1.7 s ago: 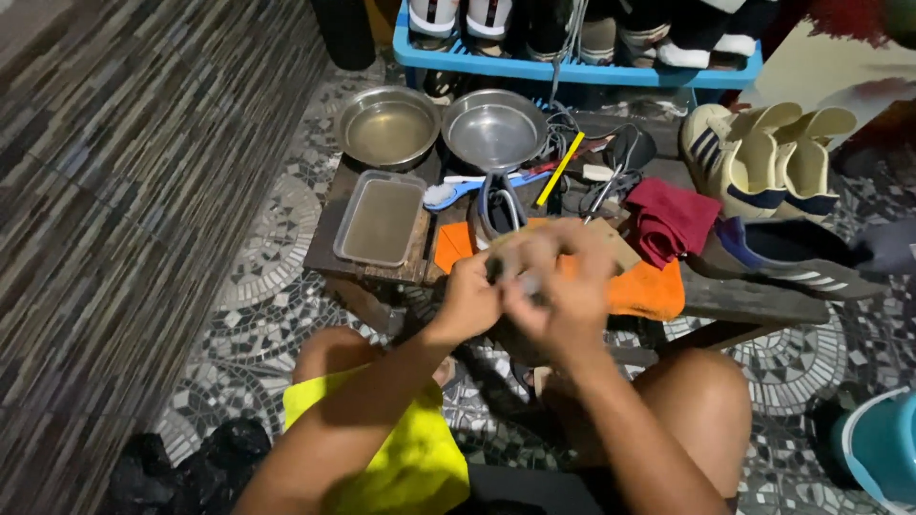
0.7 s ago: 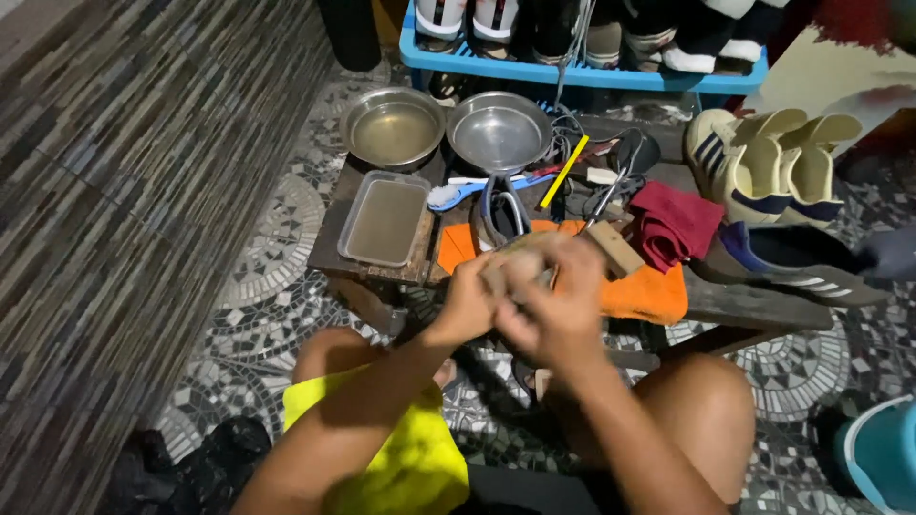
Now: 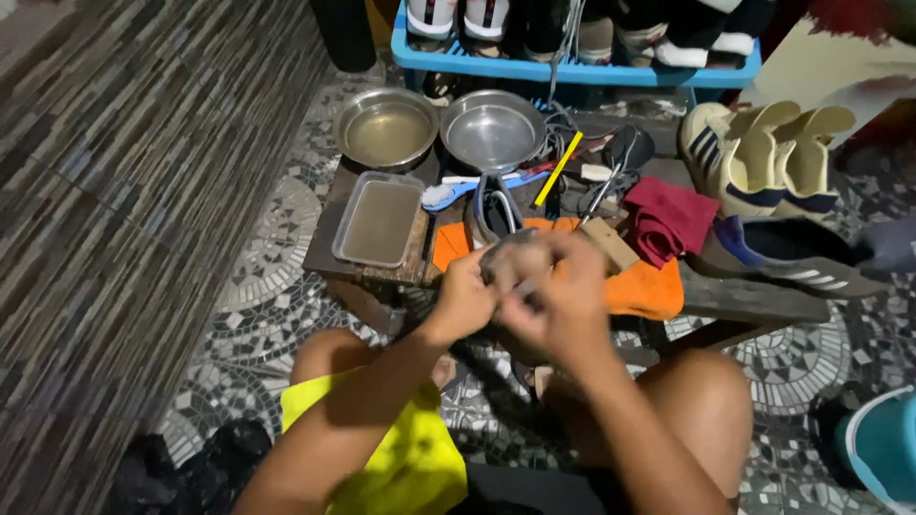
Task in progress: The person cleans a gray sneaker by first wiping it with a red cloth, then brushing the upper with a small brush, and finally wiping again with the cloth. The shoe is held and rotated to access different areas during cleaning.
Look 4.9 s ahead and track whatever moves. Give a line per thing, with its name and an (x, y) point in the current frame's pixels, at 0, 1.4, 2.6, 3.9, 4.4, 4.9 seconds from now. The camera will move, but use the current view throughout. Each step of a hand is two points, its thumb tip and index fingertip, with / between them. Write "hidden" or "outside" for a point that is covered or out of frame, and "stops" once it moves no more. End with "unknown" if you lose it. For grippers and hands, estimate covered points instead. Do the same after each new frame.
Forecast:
gray suede sneaker: (501, 248) (511, 268) (503, 265) (500, 250) (504, 262) (503, 265)
small wooden brush: (520, 262) (559, 234) (542, 242) (522, 258) (539, 248) (539, 259)
left hand: (516, 281)/(519, 247) (517, 268)/(522, 239) (517, 270)/(513, 230) (507, 291)/(517, 263) (513, 282)/(528, 264) (519, 286)/(526, 262)
right hand: (497, 278)/(515, 275) (555, 249)/(572, 221) (534, 256)/(543, 244) (510, 276)/(508, 263) (525, 271)/(530, 243) (537, 281)/(535, 270)

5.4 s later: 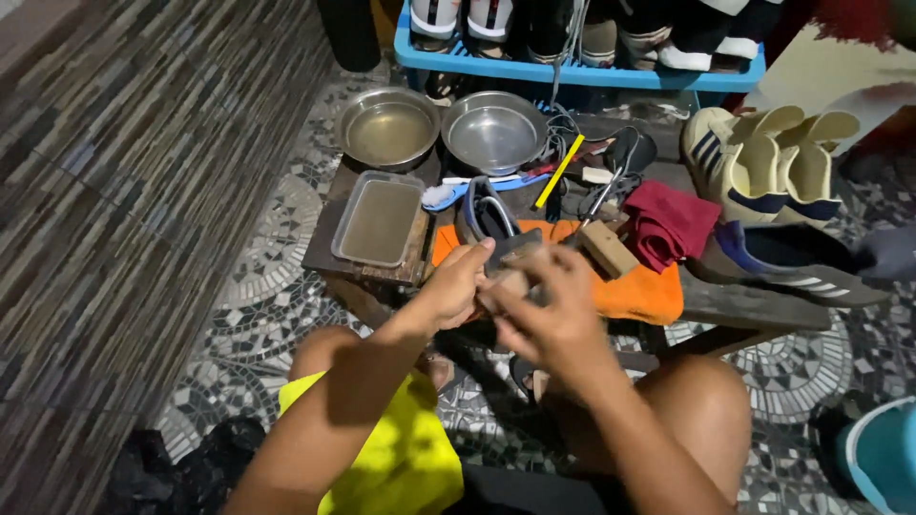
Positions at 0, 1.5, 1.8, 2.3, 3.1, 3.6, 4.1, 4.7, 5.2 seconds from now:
gray suede sneaker: (505, 255) (507, 255) (507, 265) (506, 255) (513, 271) (509, 259) (518, 272) (517, 273) (508, 254)
small wooden brush: (510, 283) (524, 269) (544, 261) (515, 280) (557, 263) (525, 291) (573, 252) (566, 248) (525, 278)
left hand: (495, 240)/(503, 268) (502, 241)/(522, 257) (500, 238)/(524, 256) (503, 244)/(511, 264) (500, 245)/(522, 262) (497, 241)/(517, 253) stops
right hand: (494, 313)/(496, 293) (513, 286)/(527, 258) (530, 279)/(553, 251) (498, 300)/(499, 278) (543, 282)/(564, 258) (512, 314)/(522, 291) (565, 264)/(581, 240) (556, 265)/(573, 239) (511, 305)/(517, 294)

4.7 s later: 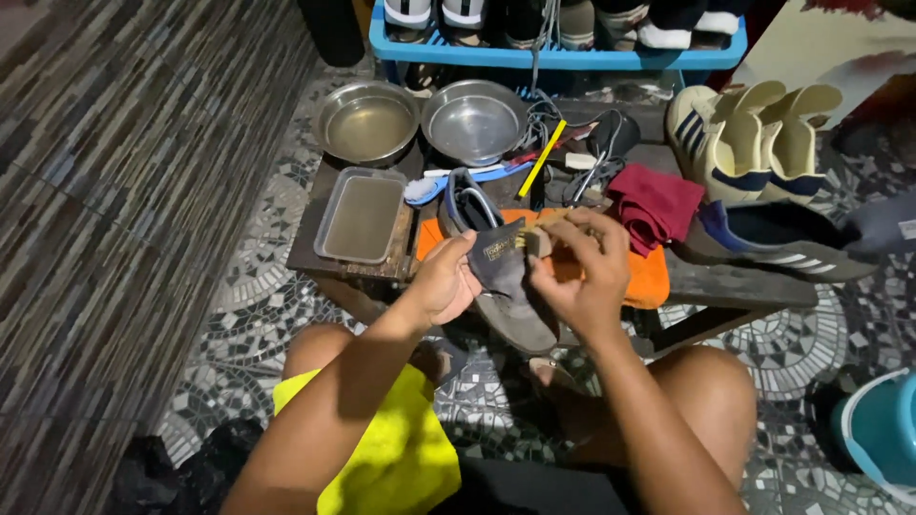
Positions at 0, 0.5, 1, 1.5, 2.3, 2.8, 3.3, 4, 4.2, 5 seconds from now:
gray suede sneaker: (499, 265) (490, 246) (498, 261) (502, 264) (503, 265) (502, 265) (496, 253) (499, 261) (498, 247) (494, 259)
small wooden brush: (545, 237) (505, 269) (547, 231) (562, 237) (561, 236) (549, 246) (521, 275) (536, 261) (512, 276) (524, 273)
left hand: (478, 231)/(499, 238) (477, 233)/(501, 237) (474, 233)/(503, 229) (480, 229)/(514, 221) (496, 227)/(506, 232) (492, 227)/(502, 234) (489, 230)/(500, 236) (489, 231)/(497, 236) (494, 228)/(503, 234) (490, 233)/(508, 234)
right hand: (536, 255)/(552, 228) (492, 297)/(498, 286) (538, 242)/(550, 219) (553, 255)/(566, 225) (554, 250)/(567, 224) (548, 257)/(550, 232) (509, 298)/(512, 274) (514, 286)/(513, 264) (487, 288)/(503, 293) (509, 290)/(515, 283)

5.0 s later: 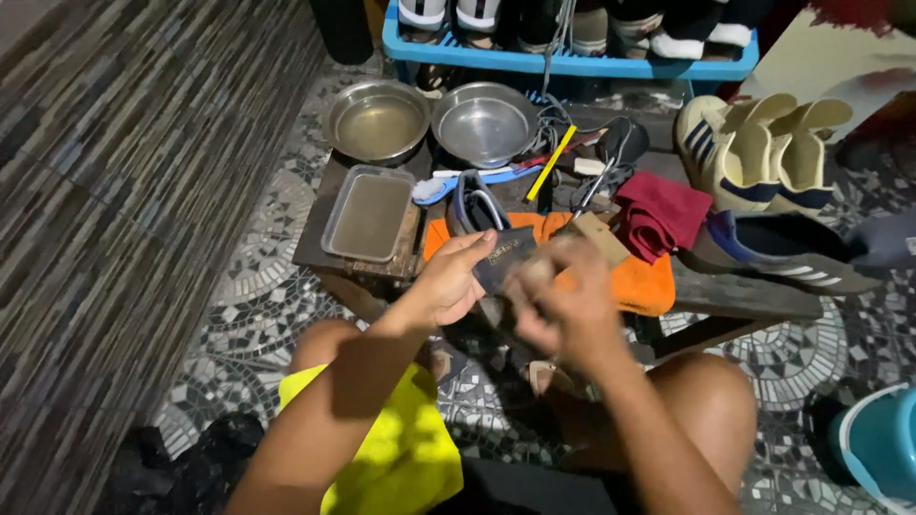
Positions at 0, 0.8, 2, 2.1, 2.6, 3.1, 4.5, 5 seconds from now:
small wooden brush: (534, 273) (538, 268) (522, 290) (555, 265) (517, 302) (570, 252) (534, 282) (545, 299)
right hand: (518, 290)/(524, 283) (527, 285)/(530, 262) (510, 309)/(524, 296) (553, 281)/(559, 256) (507, 319)/(508, 297) (568, 269)/(582, 238) (514, 285)/(526, 280) (536, 305)/(539, 291)

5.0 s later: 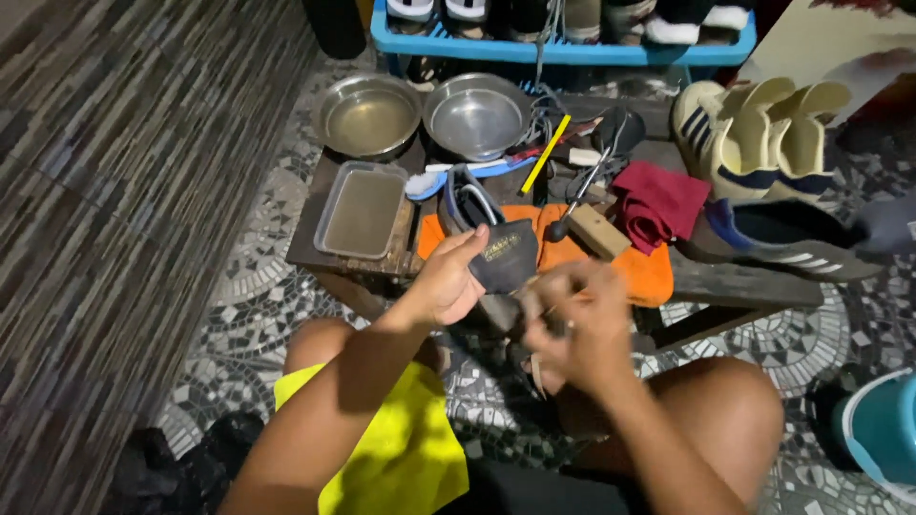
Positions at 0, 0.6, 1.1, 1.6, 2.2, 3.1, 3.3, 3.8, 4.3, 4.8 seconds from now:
small wooden brush: (540, 295) (512, 312) (547, 276) (519, 296) (506, 287) (551, 250) (527, 278) (584, 245) (566, 236) (546, 226)
right hand: (531, 301)/(534, 287) (501, 331)/(502, 313) (551, 284)/(550, 262) (511, 314)/(513, 300) (485, 314)/(485, 296) (535, 260)/(544, 244) (515, 295)/(520, 274) (588, 257)/(599, 236) (561, 252)/(573, 224) (542, 241)/(555, 216)

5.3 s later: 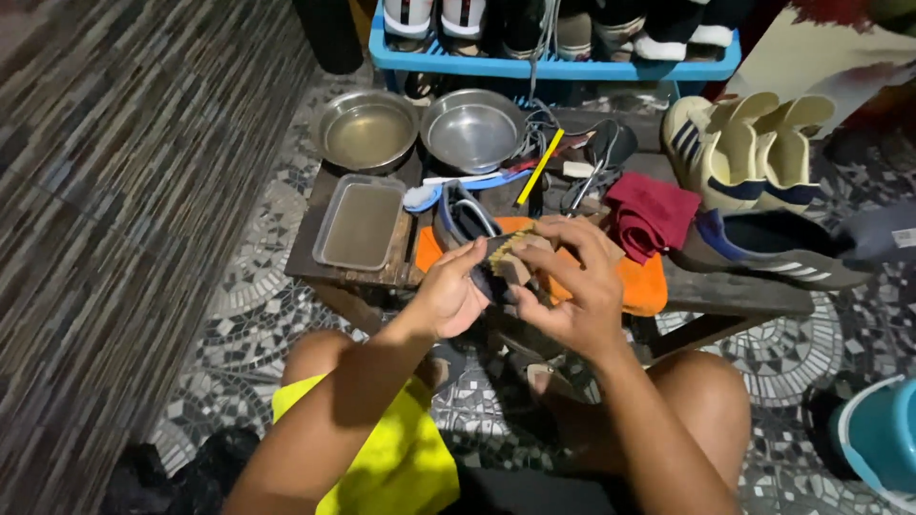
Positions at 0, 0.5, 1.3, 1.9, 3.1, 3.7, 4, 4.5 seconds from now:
small wooden brush: (517, 257) (522, 252) (523, 256) (531, 258) (544, 251) (529, 262) (522, 263) (523, 279)
left hand: (486, 240)/(513, 238) (485, 238)/(520, 234) (424, 214)/(525, 229) (450, 220)/(530, 232) (489, 247)/(514, 241) (488, 245)/(515, 241) stops
right hand: (507, 277)/(514, 250) (506, 268)/(522, 269) (503, 284)/(509, 259) (513, 291)/(515, 261) (536, 267)/(548, 244) (518, 271)/(529, 283) (523, 277)/(532, 287) (509, 304)/(516, 286)

